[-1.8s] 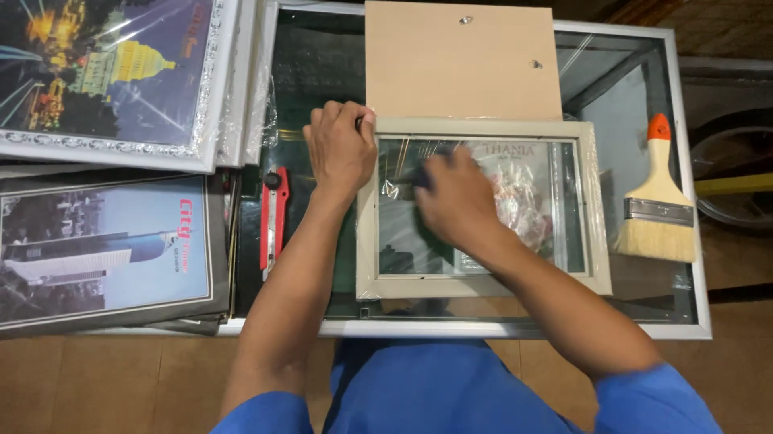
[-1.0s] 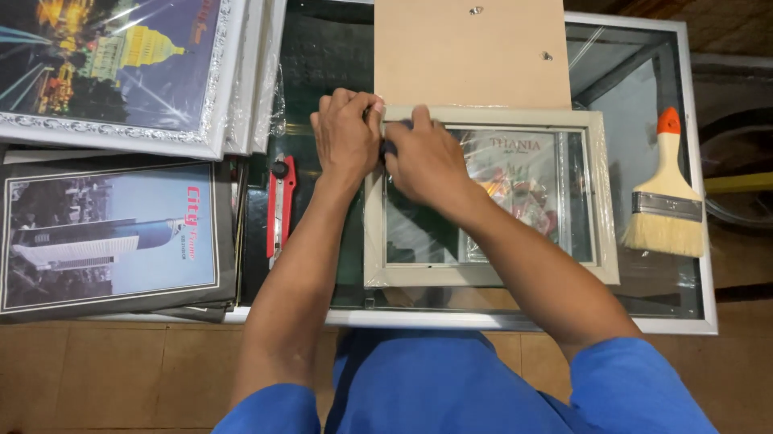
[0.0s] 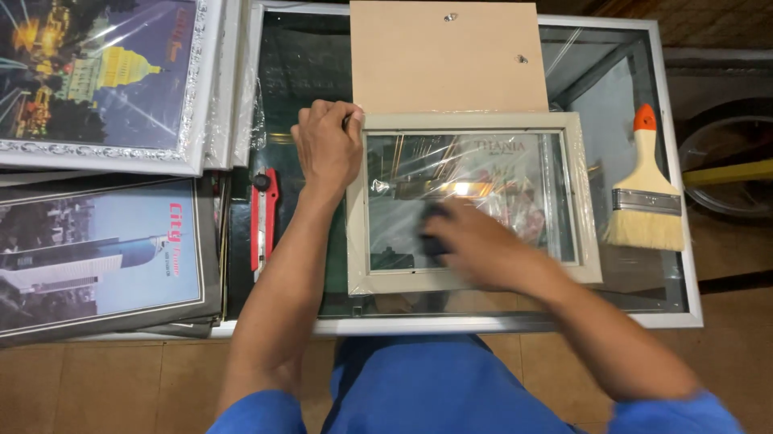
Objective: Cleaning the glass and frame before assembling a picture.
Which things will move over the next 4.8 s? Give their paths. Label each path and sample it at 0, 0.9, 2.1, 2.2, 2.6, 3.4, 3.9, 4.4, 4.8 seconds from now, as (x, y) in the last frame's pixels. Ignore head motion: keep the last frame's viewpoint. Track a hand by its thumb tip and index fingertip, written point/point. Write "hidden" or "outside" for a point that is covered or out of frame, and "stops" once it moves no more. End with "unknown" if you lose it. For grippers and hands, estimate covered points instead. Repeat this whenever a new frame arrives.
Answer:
dark blue cleaning cloth: (434, 229) (377, 231) (424, 189) (383, 181) (536, 168) (383, 241) (523, 163) (527, 237) (386, 232)
right hand: (449, 260)/(430, 232) (400, 264)/(375, 238) (419, 212)/(429, 185) (378, 210)/(385, 183) (527, 178)/(548, 161) (385, 267)/(381, 244) (522, 160)/(528, 142) (534, 268)/(523, 239) (403, 265)/(390, 233)

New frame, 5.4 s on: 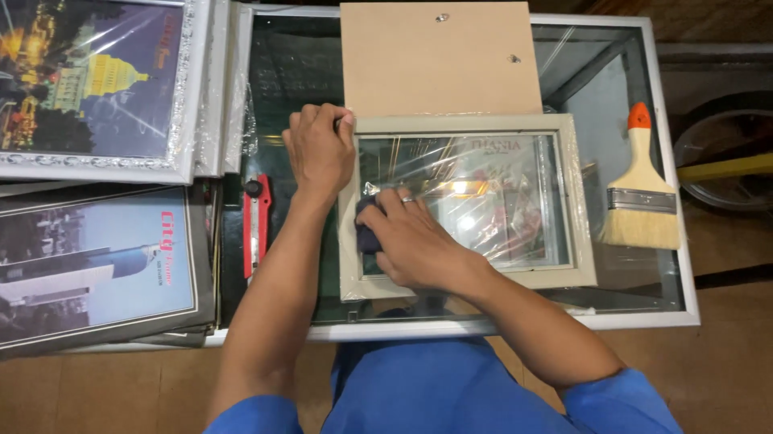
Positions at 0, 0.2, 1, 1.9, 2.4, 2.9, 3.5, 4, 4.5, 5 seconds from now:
dark blue cleaning cloth: (368, 225) (440, 216) (510, 188) (500, 169) (374, 217) (367, 155) (537, 158) (540, 159) (519, 242) (485, 226)
right hand: (388, 260)/(371, 221) (457, 245)/(439, 214) (522, 213)/(515, 165) (500, 193)/(502, 150) (390, 229)/(374, 205) (378, 171)/(370, 144) (541, 169)/(530, 146) (542, 171)/(542, 145) (546, 257)/(510, 234) (495, 245)/(473, 211)

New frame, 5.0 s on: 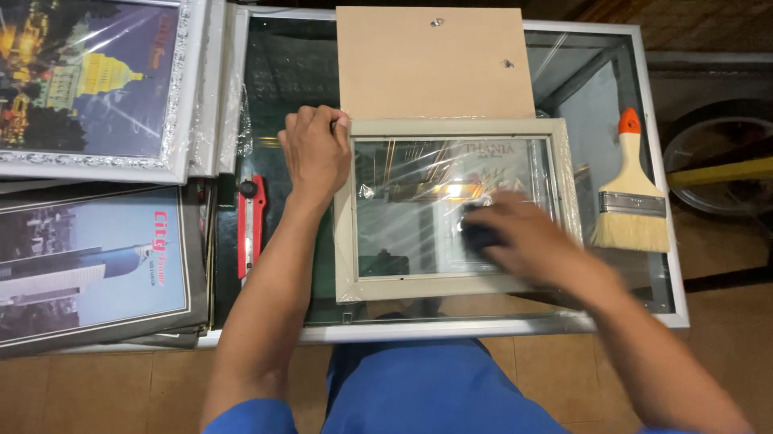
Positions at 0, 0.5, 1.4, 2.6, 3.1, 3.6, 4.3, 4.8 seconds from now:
dark blue cleaning cloth: (478, 231) (359, 227) (525, 181) (447, 164) (357, 160) (395, 253) (442, 224) (385, 162)
left hand: (346, 123)/(342, 124) (346, 122)/(341, 124) (345, 121)/(342, 124) (345, 119)/(341, 122) (347, 122)/(344, 124) (329, 108)/(325, 97) (477, 255)/(445, 175) (403, 160)/(377, 141)
right hand: (488, 251)/(466, 217) (369, 255)/(364, 209) (522, 195)/(544, 172) (444, 180)/(451, 156) (361, 179)/(366, 150) (398, 254)/(390, 214) (463, 217)/(442, 212) (466, 190)/(468, 174)

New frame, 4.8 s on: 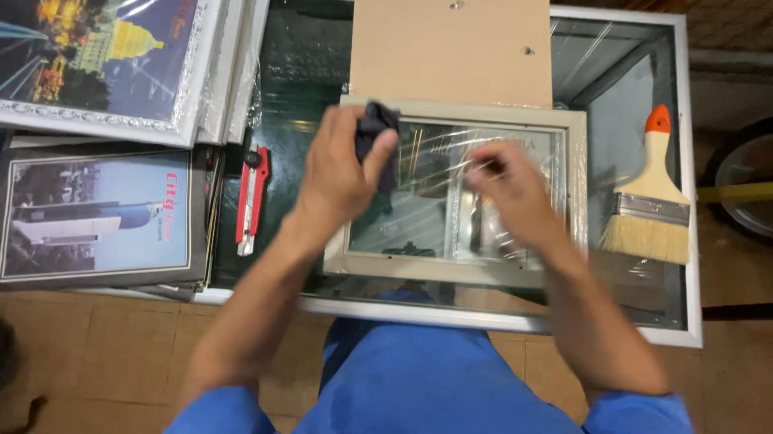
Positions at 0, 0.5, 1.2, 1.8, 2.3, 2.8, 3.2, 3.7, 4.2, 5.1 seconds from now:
dark blue cleaning cloth: (377, 139) (381, 121) (441, 144) (559, 163) (407, 162) (475, 169) (465, 174) (405, 185) (570, 196) (532, 223)
left hand: (395, 138)/(371, 117) (379, 149)/(363, 147) (450, 166)/(425, 147) (568, 175)/(543, 163) (408, 182)/(385, 167) (484, 195)/(462, 176) (472, 198)/(448, 179) (404, 210)/(387, 189) (568, 208)/(548, 189) (529, 241)/(518, 218)
right hand: (465, 177)/(468, 160) (556, 133)/(567, 114) (563, 136)/(563, 109) (561, 140)/(564, 110) (561, 134)/(561, 112) stops

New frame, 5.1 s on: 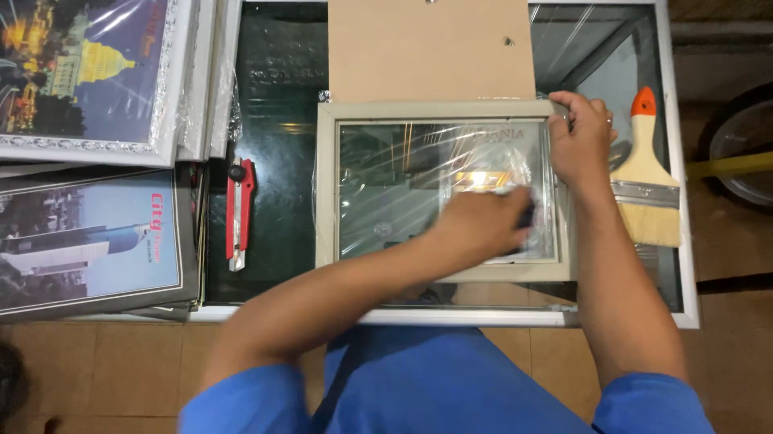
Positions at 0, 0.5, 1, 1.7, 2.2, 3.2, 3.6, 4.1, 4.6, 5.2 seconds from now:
dark blue cleaning cloth: (525, 213) (473, 226) (381, 187) (394, 129) (521, 130) hidden hidden (489, 238) (373, 207) (512, 159)
left hand: (523, 232)/(511, 209) (467, 244)/(471, 212) (383, 203)/(362, 186) (399, 147)/(375, 130) (513, 140)/(499, 126) (518, 130)/(515, 125) (514, 188)/(515, 178) (467, 238)/(481, 245) (370, 208)/(382, 187) (325, 105)/(325, 97)
right hand: (552, 119)/(551, 101) (553, 119)/(551, 99) (551, 120)/(549, 100) (545, 123)/(558, 96) (540, 126)/(546, 98) (545, 128)/(547, 106) (547, 124)/(545, 104) (547, 124)/(549, 102) (514, 144)/(522, 114) (512, 193)/(517, 139)

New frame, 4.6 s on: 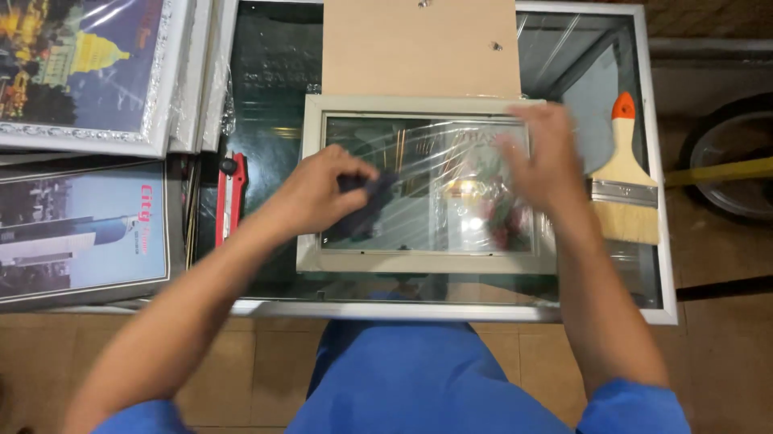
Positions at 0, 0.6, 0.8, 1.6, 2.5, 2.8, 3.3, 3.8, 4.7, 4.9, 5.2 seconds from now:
dark blue cleaning cloth: (362, 201) (499, 158) (389, 180) (354, 145) (345, 207) (494, 224) (399, 222) (344, 158) (513, 148) (417, 156) (410, 142)
cream picture frame with glass: (426, 184) (432, 186) (437, 188) (436, 193) (436, 190) (437, 189) (439, 191) stops
left hand: (360, 202)/(372, 182) (318, 103)/(318, 95) (324, 107)/(324, 101) (325, 110)/(323, 104) (321, 109)/(323, 100) (321, 109)/(324, 101) (328, 108)/(327, 102) (337, 110)/(328, 104) stops
right hand: (501, 142)/(508, 114) (498, 191)/(504, 139) (395, 200)/(384, 156) (342, 171)/(346, 150) (369, 226)/(344, 210) (515, 245)/(491, 237) (407, 249)/(398, 235) (349, 183)/(344, 148) (510, 172)/(521, 139) (400, 168)/(417, 132) (402, 146)/(408, 128)

